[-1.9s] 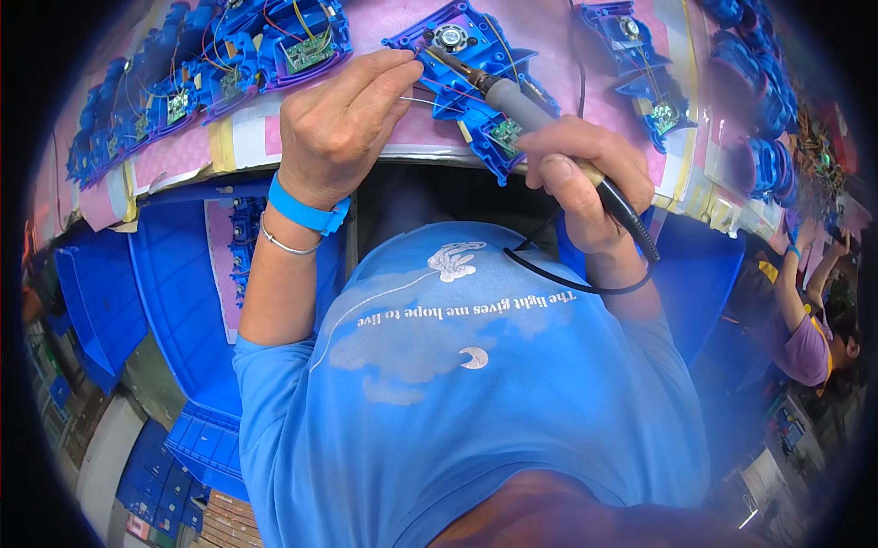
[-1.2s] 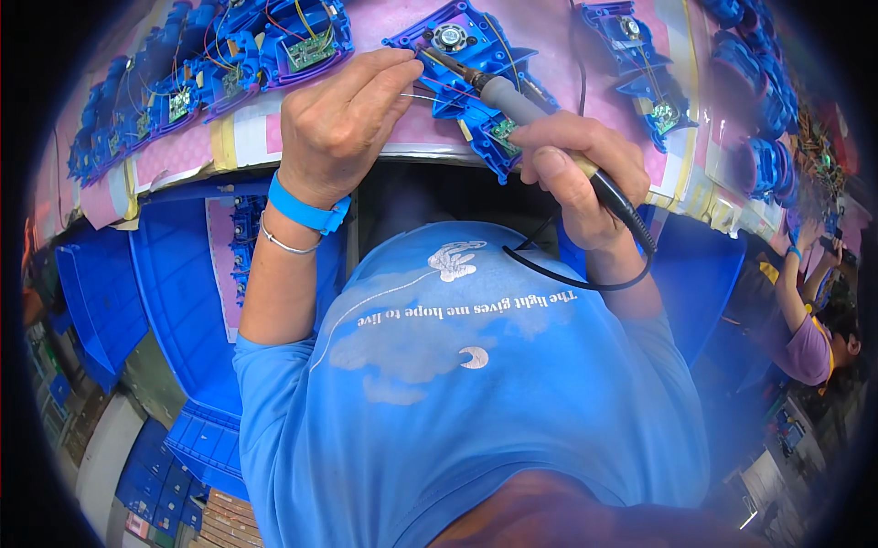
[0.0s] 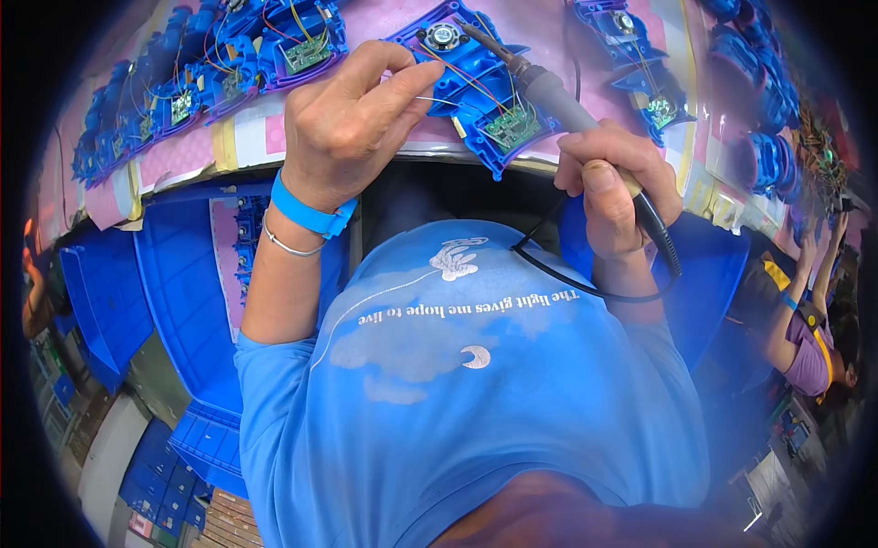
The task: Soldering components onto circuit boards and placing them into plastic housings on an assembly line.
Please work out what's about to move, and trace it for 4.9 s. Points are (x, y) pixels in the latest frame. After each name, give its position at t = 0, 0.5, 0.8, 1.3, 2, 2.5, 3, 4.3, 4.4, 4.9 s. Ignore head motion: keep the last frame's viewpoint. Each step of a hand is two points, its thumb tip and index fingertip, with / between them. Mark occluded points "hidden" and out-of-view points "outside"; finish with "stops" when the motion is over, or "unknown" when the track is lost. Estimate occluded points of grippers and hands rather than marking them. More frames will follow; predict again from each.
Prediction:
soldering iron with grey grip: (568, 112) (572, 113) (573, 112) (579, 113) (567, 114) (549, 116) (538, 113) (537, 113) (526, 126) (669, 154)
thin silver solder wire: (432, 100) (447, 92) (431, 96) (439, 87) (439, 102) (440, 106) (440, 101) (509, 171) (509, 177) (564, 167)
left hand: (421, 88)/(433, 68) (448, 89)/(442, 70) (445, 84)/(428, 75) (444, 79)/(429, 69) (421, 80)/(449, 61) (424, 88)/(439, 67) (427, 86)/(436, 66) (485, 177)/(491, 166) (496, 183)/(501, 177) (440, 122)/(482, 101)
right hand: (588, 170)/(570, 135) (595, 174)/(575, 131) (596, 171)/(576, 129) (597, 168)/(581, 138) (589, 171)/(572, 141) (574, 170)/(554, 143) (568, 165)/(545, 134) (529, 182)/(533, 157) (518, 186)/(526, 166) (662, 211)/(659, 188)

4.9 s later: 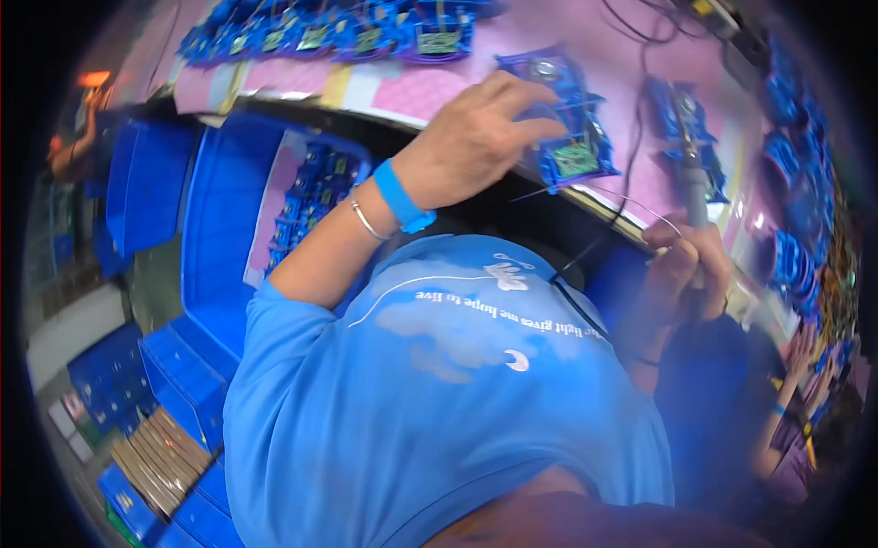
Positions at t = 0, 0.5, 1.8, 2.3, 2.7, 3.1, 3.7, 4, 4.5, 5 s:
soldering iron with grey grip: (696, 203) (695, 218) hidden hidden (678, 171) (719, 232) hidden hidden hidden (669, 210)
thin silver solder wire: (610, 193) (616, 202) hidden hidden (551, 163) (601, 201) hidden hidden hidden (526, 187)
blue housing with circuit board and speaker: (562, 118) (535, 54) (277, 170) (300, 155) hidden hidden hidden (287, 160) stops
blue housing with circuit board and speaker: (439, 27) (439, 27) (439, 27) (439, 27) (439, 27) outside (307, 153) (256, 205) (271, 197) hidden
blue housing with circuit board and speaker: (373, 30) (373, 30) (373, 30) (373, 30) (373, 30) (373, 30) (373, 30) (373, 30) (373, 30) (383, 11)
left hand: (523, 136)/(561, 129) (517, 44)/(541, 40) (274, 192)/(276, 176) (284, 161)/(283, 156) (442, 89)/(448, 67) (503, 18)/(513, 12) (284, 199)/(284, 183) (255, 224)/(253, 211) (263, 202)/(262, 186) (448, 6)/outside
right hand: (681, 247)/(683, 232) (678, 253)/(684, 244) (721, 211)/(708, 213) (684, 202)/(673, 214) (689, 222)/(685, 213) (718, 281)/(717, 260) (732, 264)/(719, 255) (697, 219)/(684, 230) (666, 272)/(663, 257) (666, 264)/(665, 244)

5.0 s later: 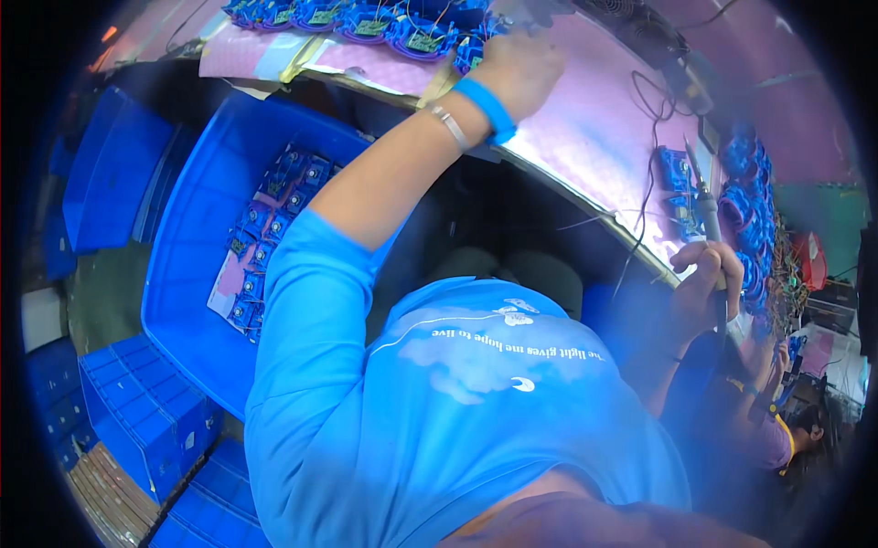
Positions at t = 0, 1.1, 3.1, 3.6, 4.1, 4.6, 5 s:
soldering iron with grey grip: (711, 226) hidden hidden hidden hidden hidden (687, 183)
blue housing with circuit board and speaker: (480, 44) (227, 272) hidden hidden hidden hidden hidden
pink sheet with taped edges: hidden hidden (473, 257) (316, 235) (304, 245) (298, 247) (341, 228)
left hand: (557, 65)/(556, 58) (223, 275)/(226, 277) (383, 233)/(381, 200) (242, 343)/(237, 334) (264, 348)/(259, 348) (283, 301)/(275, 269) (342, 121)/(351, 108)
right hand: (713, 254)/(706, 247) (722, 270)/(711, 266) (740, 314)/(732, 305) (729, 283)/(719, 280) (705, 234)/(697, 228) (689, 212)/(681, 212) (691, 205)/(684, 205)

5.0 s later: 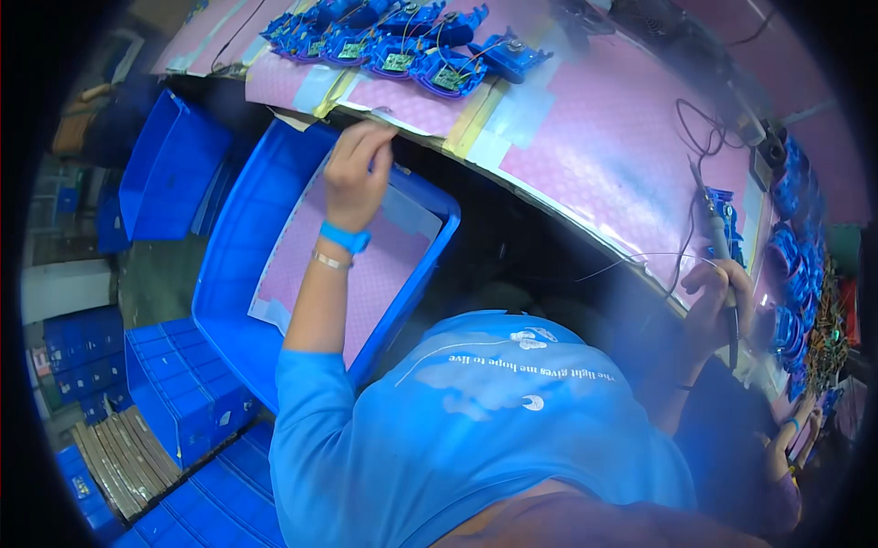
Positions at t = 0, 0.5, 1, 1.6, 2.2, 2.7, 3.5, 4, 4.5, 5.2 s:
soldering iron with grey grip: (719, 240) (728, 267) (728, 264) (719, 257) (721, 262) (713, 238) (692, 212) (687, 206) (685, 208) (702, 239)
thin silver solder wire: (645, 255) (676, 270) (677, 269) (664, 263) (651, 269) (627, 268) (614, 250) (605, 238) (618, 231) (637, 256)
blue housing with circuit board and speaker: (473, 66) (499, 75) (507, 96) (510, 102) (360, 207) (397, 234) (415, 227) stops
blue housing with circuit board and speaker: (418, 45) (479, 43) (495, 52) (502, 60) (320, 190) (375, 231) (393, 252) stops
blue housing with circuit board and speaker: (370, 34) (370, 34) (370, 34) (370, 34) hidden hidden hidden (390, 25) (469, 67) (474, 67)
blue housing with circuit board and speaker: (329, 30) (329, 30) (329, 30) (329, 30) hidden hidden hidden (347, 34) (432, 54) (418, 79)
left hand: (378, 155)/(385, 143) (475, 70)/(497, 66) (487, 86)/(496, 75) (493, 96)/(500, 85) (335, 212)/(333, 202) (383, 239)/(381, 235) (365, 222)/(359, 213) (361, 28)/(373, 5) (441, 53)/(461, 35) (444, 58)/(445, 43)
right hand: (719, 267)/(714, 265) (727, 287)/(723, 284) (727, 286)/(721, 284) (717, 278)/(715, 274) (723, 283)/(714, 278) (719, 269)/(714, 272) (700, 239)/(691, 249) (690, 230)/(686, 236) (687, 230)/(682, 236) (702, 261)/(699, 262)

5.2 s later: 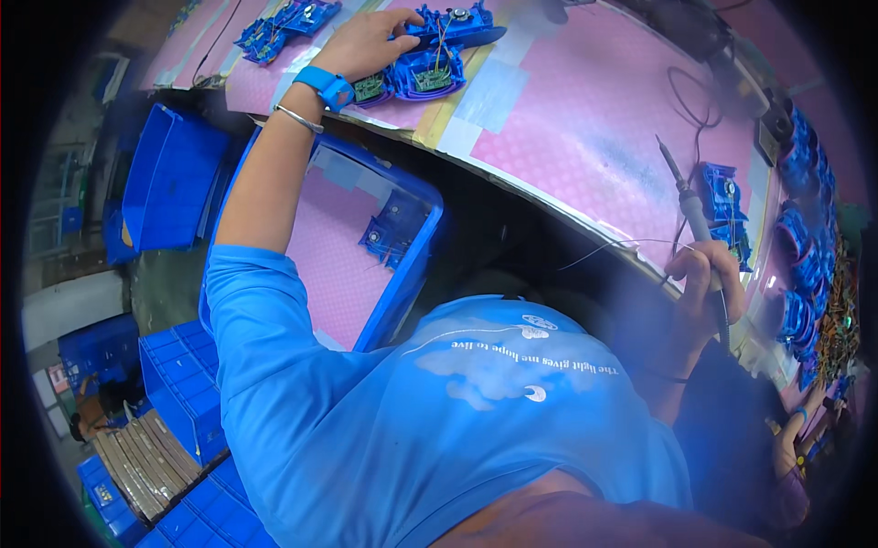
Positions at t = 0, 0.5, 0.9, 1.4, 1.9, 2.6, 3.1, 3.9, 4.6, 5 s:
soldering iron with grey grip: (697, 223) (709, 232) (711, 232) (709, 233) (706, 232) (654, 179) (617, 135) (604, 142) stops
thin silver solder wire: (624, 242) (639, 247) (644, 248) (641, 248) (639, 248) (566, 234) (554, 212) (535, 178) stops
blue housing with circuit board and speaker: (442, 52) (443, 58) (445, 60) (448, 61) (415, 83) (353, 279) (368, 271) stops
blue housing with circuit board and speaker: (384, 71) (386, 71) (406, 47) (407, 51) (363, 99) (333, 300) (351, 297) stops
blue housing with circuit board and speaker: (291, 30) (291, 30) (291, 30) (291, 30) hidden hidden hidden (304, 26) (339, 37) (342, 37)
blue housing with circuit board and speaker: (261, 34) (261, 34) (261, 34) (261, 34) hidden hidden hidden (281, 24) (291, 61) (289, 67)
left hand: (409, 46)/(411, 30) (409, 58)/(426, 38) (415, 58)/(423, 36) (423, 60)/(429, 44) (386, 79)/(385, 65) (353, 288)/(351, 283) (260, 118)/(256, 109) (273, 35)/(290, 21) (309, 54)/(326, 26) (325, 46)/(335, 27)
right hand: (697, 248)/(694, 248) (706, 259)/(704, 256) (708, 262)/(707, 258) (710, 265)/(705, 258) (706, 261)/(703, 256) (668, 215)/(666, 209) (619, 162)/(617, 164) (592, 164)/(598, 169) (587, 159)/(596, 162) (587, 158)/(596, 162)

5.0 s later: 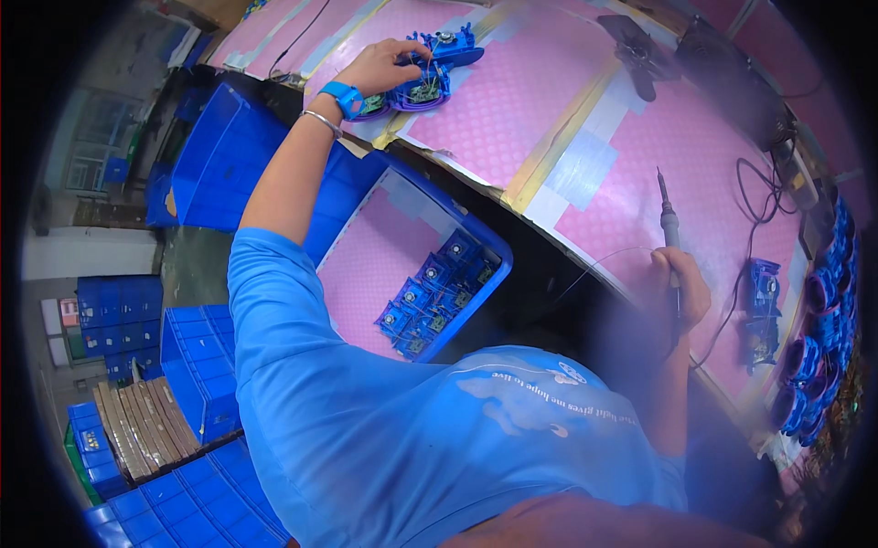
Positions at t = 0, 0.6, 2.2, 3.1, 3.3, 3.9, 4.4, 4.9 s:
soldering iron with grey grip: (671, 236) (671, 237) (704, 291) (728, 440) (734, 430) (782, 355) (736, 326) (723, 344)
thin silver solder wire: (604, 258) (608, 257) (634, 283) (693, 428) (701, 427) (754, 309) (682, 302) (662, 215)
blue housing with circuit board and speaker: (435, 68) (416, 88) hidden hidden hidden hidden hidden hidden
blue housing with circuit board and speaker: (761, 312) (761, 312) (761, 312) (761, 312) (761, 312) (761, 316) (702, 293) (693, 289)
left hand: (418, 74)/(429, 56) (399, 90)/(398, 83) (536, 459)/(592, 439) outside (675, 442)/(725, 415) (742, 312)/(748, 299) (674, 295)/(686, 281) (642, 225)/(648, 225)
right hand: (657, 249)/(664, 254) (659, 253)/(663, 255) (690, 300)/(691, 300) (708, 444)/(714, 446) (710, 437)/(718, 444) (737, 360)/(774, 355) (675, 343)/(720, 337) (686, 360)/(707, 351)

